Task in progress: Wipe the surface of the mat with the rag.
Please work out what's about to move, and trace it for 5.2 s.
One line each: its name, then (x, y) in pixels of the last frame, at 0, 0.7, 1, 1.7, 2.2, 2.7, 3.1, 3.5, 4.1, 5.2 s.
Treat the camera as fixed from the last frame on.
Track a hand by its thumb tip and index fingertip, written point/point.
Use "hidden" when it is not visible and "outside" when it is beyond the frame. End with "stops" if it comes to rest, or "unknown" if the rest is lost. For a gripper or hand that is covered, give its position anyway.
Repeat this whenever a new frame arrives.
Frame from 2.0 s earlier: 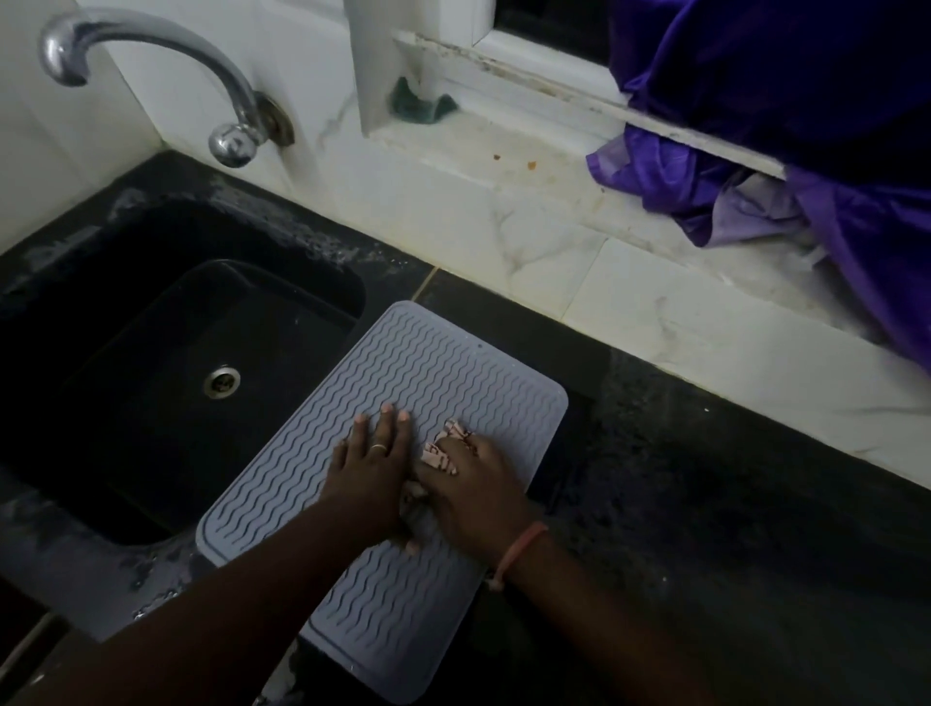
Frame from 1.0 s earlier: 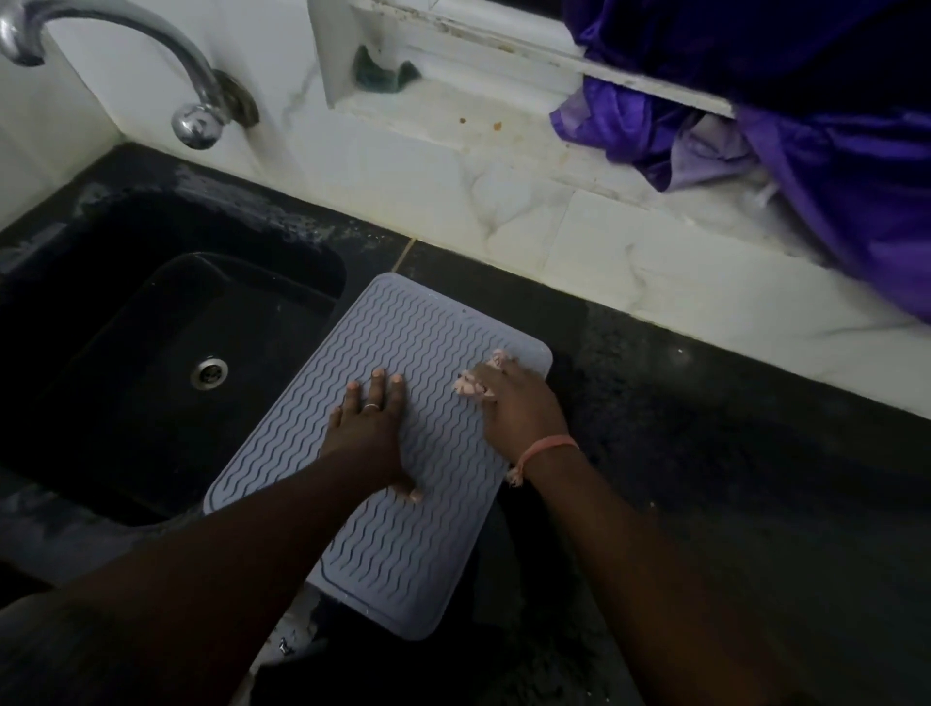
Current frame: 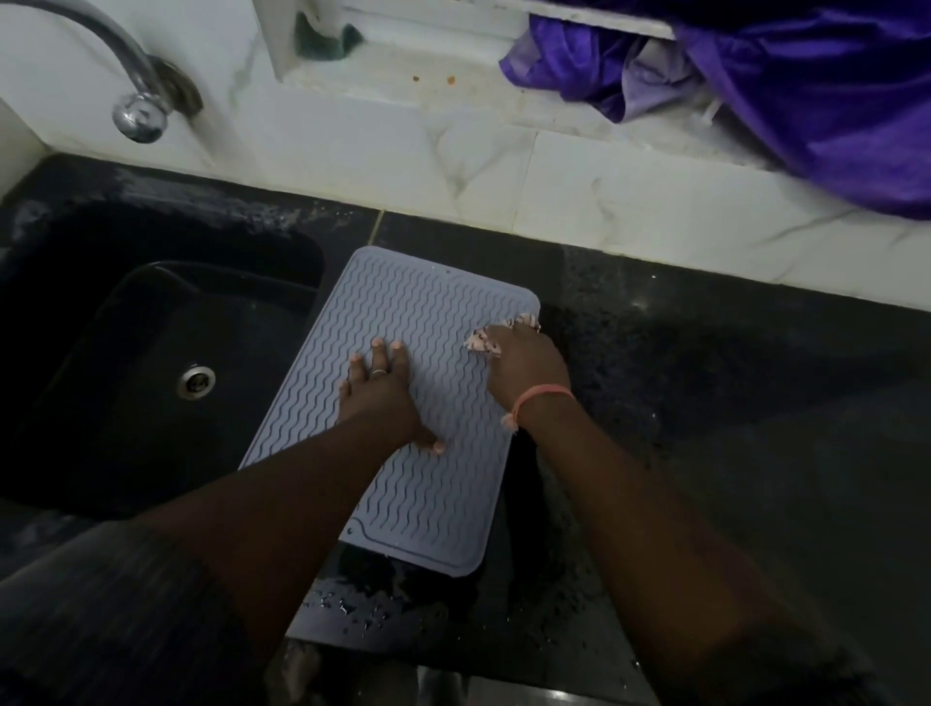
pink checked rag: (496, 335) (457, 412) (423, 447) (424, 445) (374, 450) (349, 429) (437, 347) (370, 409) (465, 261) (495, 300)
grey wavy-ribbed mat: (403, 399) (392, 405) (391, 412) (382, 424) (394, 420) (403, 417) (408, 410) stops
left hand: (434, 447)/(393, 341) (342, 485)/(329, 413) (324, 529)/(308, 434) (285, 537)/(297, 486) (286, 543)/(285, 506) (322, 500)/(308, 453) (333, 520)/(309, 431) (380, 466)/(335, 387) (376, 482)/(331, 391) (433, 531)/(404, 417)
right hand: (498, 365)/(490, 335) (449, 438)/(456, 409) (430, 484)/(422, 443) (434, 462)/(428, 457) (397, 467)/(366, 447) (361, 445)/(344, 404) (454, 362)/(436, 341) (371, 452)/(358, 428) (471, 285)/(470, 260) (513, 327)/(491, 293)

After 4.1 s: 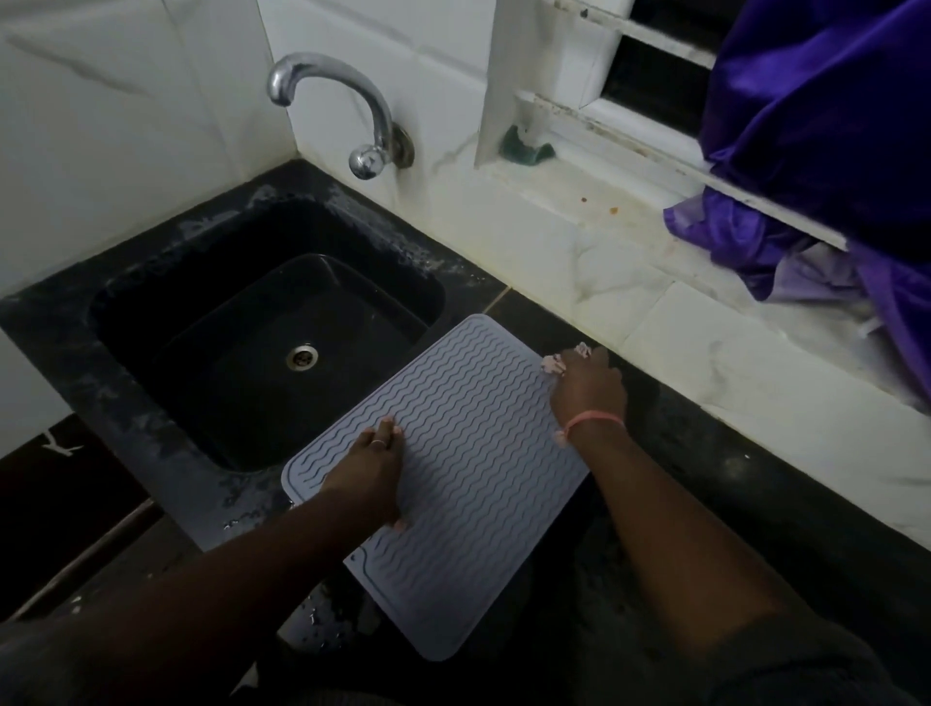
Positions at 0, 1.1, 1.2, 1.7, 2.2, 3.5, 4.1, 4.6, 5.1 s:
pink checked rag: (561, 361) (573, 407) (561, 418) (457, 549) (436, 582) (401, 502) (472, 519) (503, 520) (338, 466)
grey wavy-ribbed mat: (455, 469) (452, 470) (452, 470) (443, 473) (436, 480) (433, 490) (471, 483) (474, 486) (466, 481)
left hand: (395, 518)/(398, 420) (421, 593)/(445, 474) (422, 595)/(447, 473) (413, 596)/(441, 481) (351, 559)/(371, 495) (325, 481)/(330, 469) (307, 472)/(316, 479) (305, 475)/(312, 486) (299, 503)/(301, 495)
right hand: (557, 384)/(566, 362) (579, 440)/(573, 399) (571, 451)/(562, 411) (466, 584)/(451, 533) (441, 630)/(431, 569) (384, 509)/(388, 488) (466, 517)/(472, 482) (504, 517)/(494, 491) (328, 484)/(329, 455)

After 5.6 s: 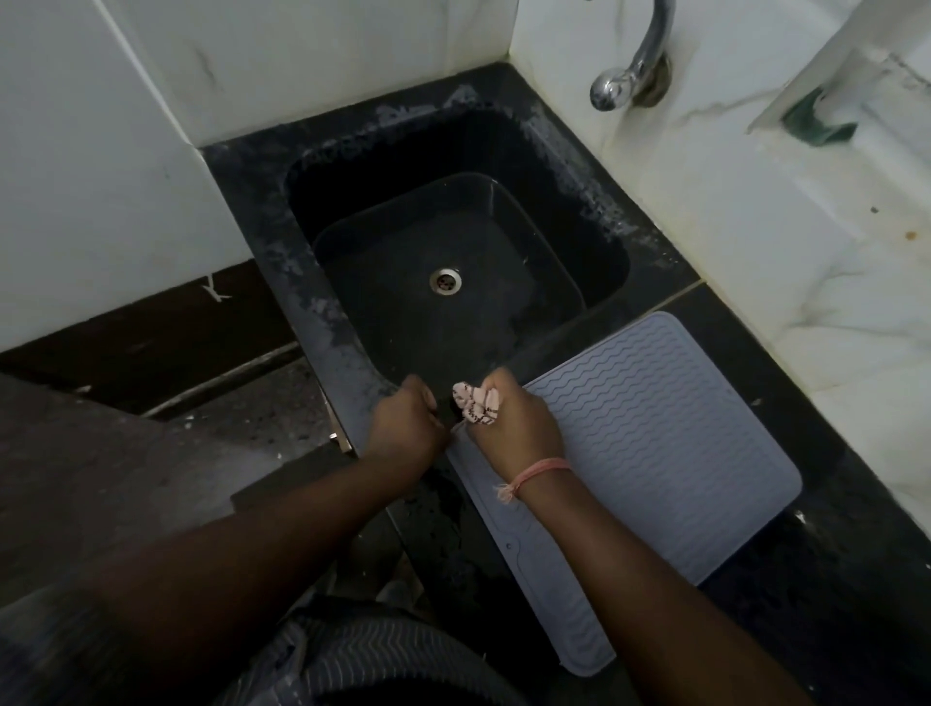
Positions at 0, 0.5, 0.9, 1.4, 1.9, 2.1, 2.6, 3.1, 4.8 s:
pink checked rag: (476, 403) (526, 373) (536, 367) (541, 370) (585, 348) (594, 346) (640, 325) (694, 300) (737, 333)
grey wavy-ribbed mat: (626, 476) (630, 474) (633, 475) (636, 475) (636, 466) (632, 465) (636, 459) (630, 454) (624, 454)
left hand: (442, 432)/(431, 412) (459, 423)/(454, 405) (462, 416)/(469, 405) (501, 379)/(510, 379) (546, 366)/(548, 364) (559, 351)/(564, 353) (589, 344)/(596, 343) (595, 333)/(602, 339) (661, 339)/(669, 318)
right hand: (466, 409)/(486, 402) (508, 379)/(530, 377) (526, 364)/(546, 365) (533, 367)/(553, 366) (578, 341)/(594, 348) (586, 337)/(602, 342) (630, 316)/(645, 324) (686, 292)/(701, 302) (725, 328)/(739, 340)

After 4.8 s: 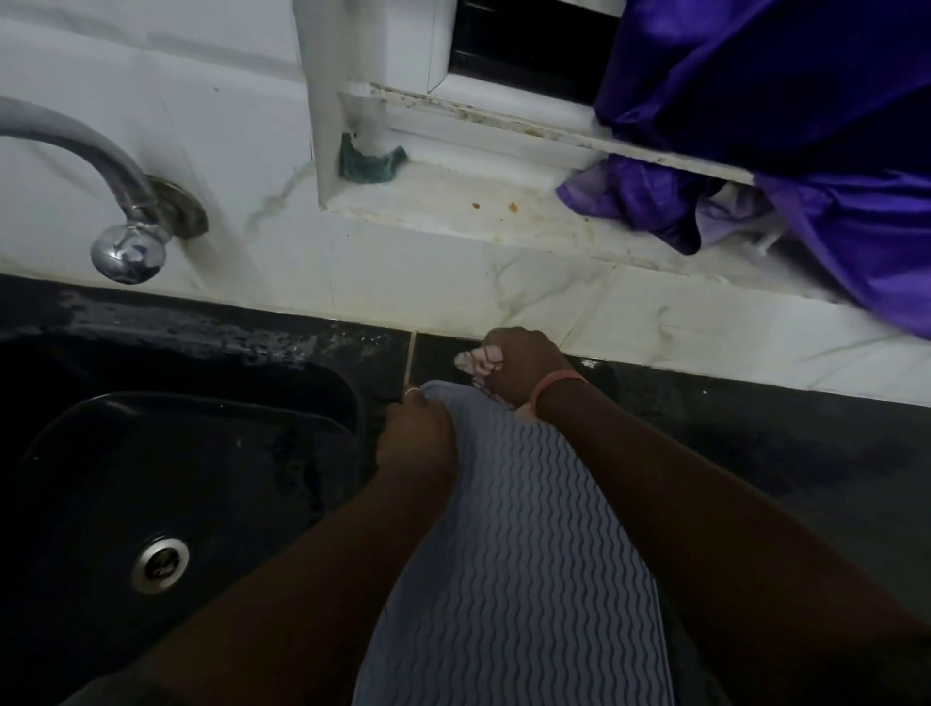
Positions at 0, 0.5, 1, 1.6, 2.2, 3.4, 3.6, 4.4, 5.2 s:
pink checked rag: (482, 362) (461, 393) (593, 390) (504, 399) (548, 403) (523, 421) (540, 420) (662, 420) (622, 426)
grey wavy-ribbed mat: (512, 560) (508, 566) (517, 556) (513, 542) (521, 539) (519, 546) (516, 543) (520, 550) (509, 557)
right hand: (470, 368)/(488, 365) (464, 395)/(466, 385) (587, 398)/(593, 394) (509, 394)/(508, 383) (551, 411)/(555, 403) (534, 429)/(532, 398) (563, 420)/(556, 391) (653, 421)/(659, 397) (624, 426)/(629, 423)

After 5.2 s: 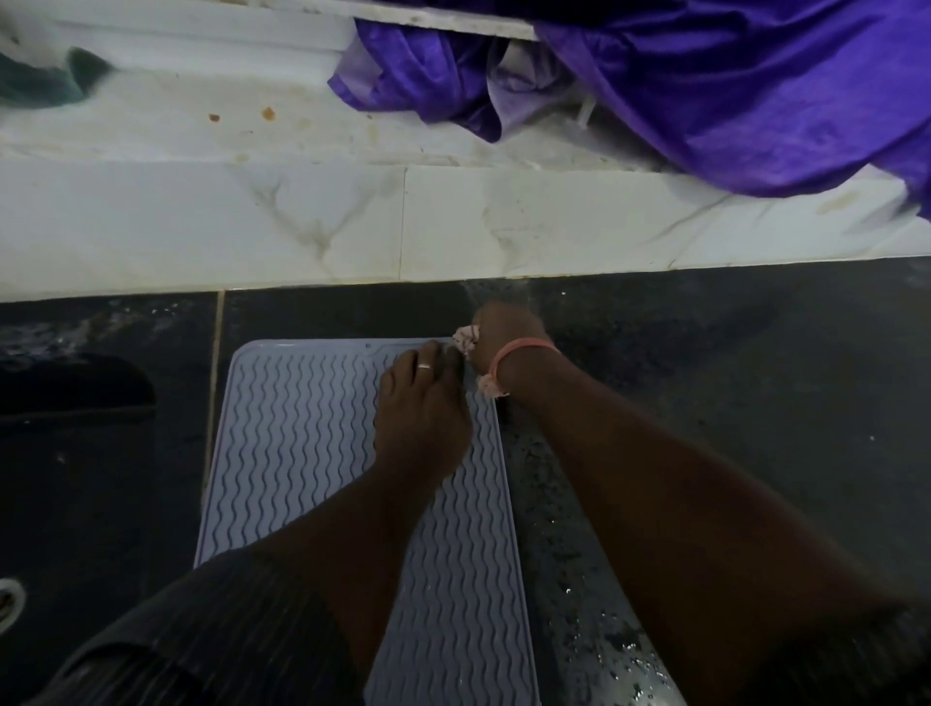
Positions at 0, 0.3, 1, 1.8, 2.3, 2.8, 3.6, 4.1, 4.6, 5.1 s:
pink checked rag: (470, 348) (477, 376) (494, 470) (502, 463) (502, 597) (545, 665) outside outside outside (540, 665)
grey wavy-ribbed mat: (362, 509) (365, 511) (361, 518) (360, 520) (362, 512) (360, 535) (369, 564) (377, 576) (372, 576) (365, 602)
left hand: (461, 396)/(447, 348) (469, 411)/(446, 348) (453, 398)/(445, 345) (465, 493)/(467, 427) (472, 489)/(466, 421) (462, 531)/(470, 476) (469, 701)/(463, 583) outside outside outside
right hand: (471, 348)/(478, 343) (471, 371)/(488, 364) (493, 470)/(511, 473) (498, 472)/(519, 464) (513, 610)/(521, 595) (539, 676)/(551, 685) outside/(526, 690) outside outside (526, 679)/(534, 643)

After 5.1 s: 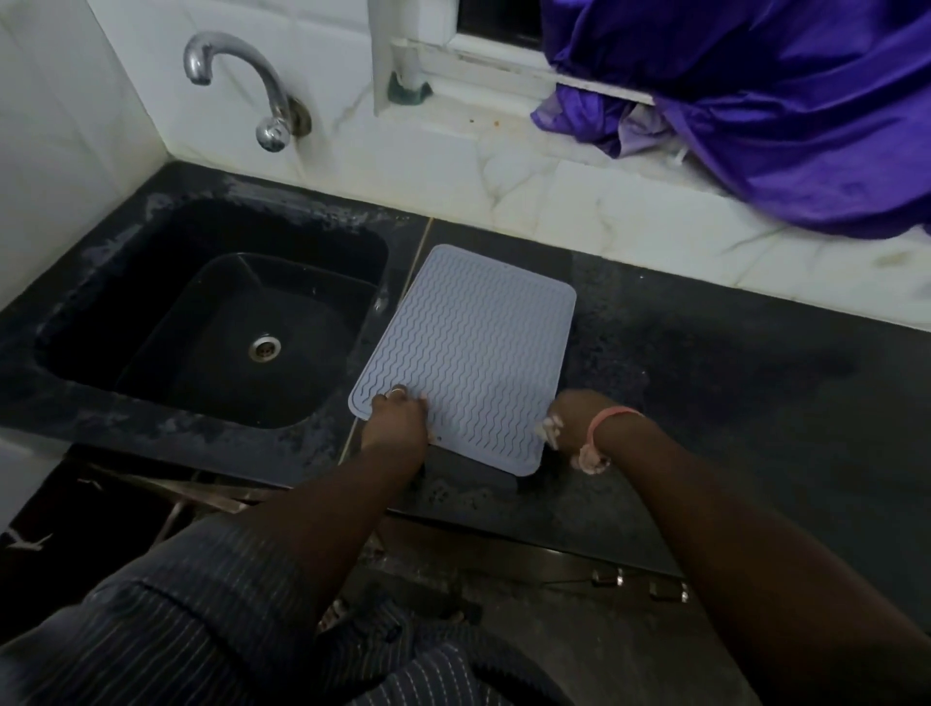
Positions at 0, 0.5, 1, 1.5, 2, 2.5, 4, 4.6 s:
pink checked rag: (553, 432) (540, 448) (498, 442) (401, 403) (347, 401) (408, 433) (349, 384) (414, 356)
grey wavy-ribbed mat: (473, 354) (468, 352) (462, 350) (453, 351) (464, 346) (478, 358) stops
left hand: (416, 421)/(417, 393) (449, 439)/(417, 395) (395, 419)/(405, 422) (341, 417)/(356, 409) (342, 427)/(339, 424) (356, 445)/(348, 391) (351, 420)/(353, 415) (346, 414)/(350, 393)
right hand: (543, 430)/(553, 426) (532, 444)/(550, 440) (490, 435)/(497, 444) (410, 417)/(399, 404) (347, 400)/(354, 396) (406, 437)/(410, 426) (355, 401)/(360, 379) (411, 363)/(412, 331)

